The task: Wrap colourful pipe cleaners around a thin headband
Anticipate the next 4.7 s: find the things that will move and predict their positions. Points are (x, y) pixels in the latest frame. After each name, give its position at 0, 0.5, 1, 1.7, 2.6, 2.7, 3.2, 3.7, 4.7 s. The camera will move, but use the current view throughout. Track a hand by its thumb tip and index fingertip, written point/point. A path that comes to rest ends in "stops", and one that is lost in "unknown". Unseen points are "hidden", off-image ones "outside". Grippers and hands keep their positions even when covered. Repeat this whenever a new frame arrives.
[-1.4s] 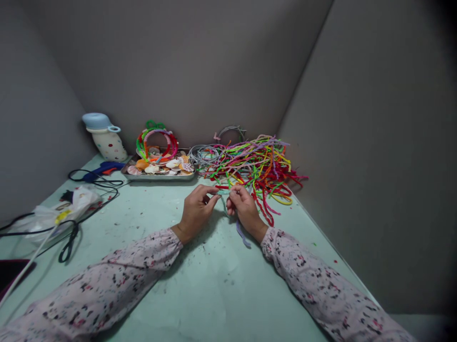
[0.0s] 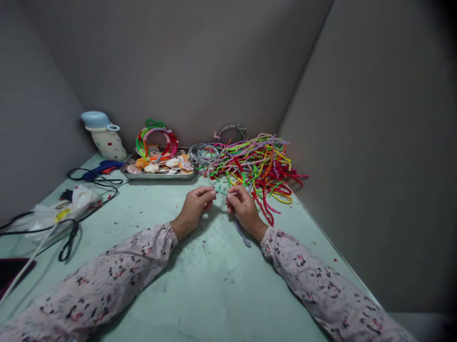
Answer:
mint green pipe cleaner: (216, 187) (216, 187) (221, 181) (220, 180) (221, 178) (221, 175) stops

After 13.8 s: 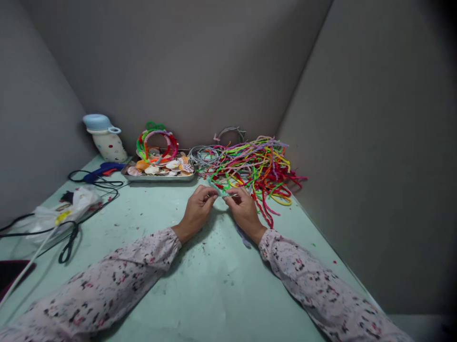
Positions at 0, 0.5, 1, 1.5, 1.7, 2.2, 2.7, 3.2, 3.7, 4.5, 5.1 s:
mint green pipe cleaner: (215, 186) (215, 189) (214, 196) (214, 202) (213, 204) (212, 202) (211, 208) (214, 213) stops

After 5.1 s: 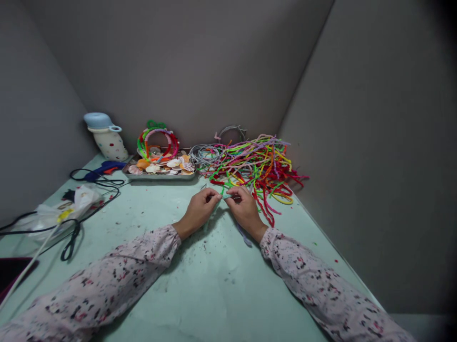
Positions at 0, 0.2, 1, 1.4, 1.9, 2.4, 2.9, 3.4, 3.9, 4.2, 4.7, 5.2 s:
mint green pipe cleaner: (214, 212) (216, 206) (222, 197) (223, 197) (223, 195) (224, 195) (224, 195) (224, 195) (224, 195) (223, 192) stops
right hand: (228, 197)/(227, 194) (228, 197)/(227, 194) (228, 196)/(228, 193) (228, 195)/(228, 193) (228, 195)/(227, 193) (227, 195)/(227, 193) (227, 195)/(227, 193) (227, 196)/(227, 192) (227, 197)/(225, 192) (236, 191)/(237, 185) (228, 195)/(222, 191) (237, 188)/(234, 186)

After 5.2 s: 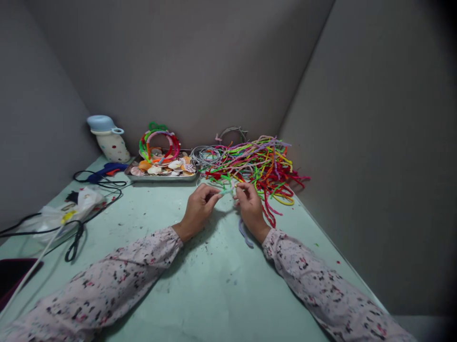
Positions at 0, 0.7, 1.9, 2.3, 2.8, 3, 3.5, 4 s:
right hand: (238, 189)/(235, 188) (242, 185)/(236, 193) (234, 190)/(233, 195) (233, 191)/(232, 197) (233, 190)/(232, 196) (233, 191)/(232, 196) (237, 187)/(237, 190) (232, 192)/(232, 194)

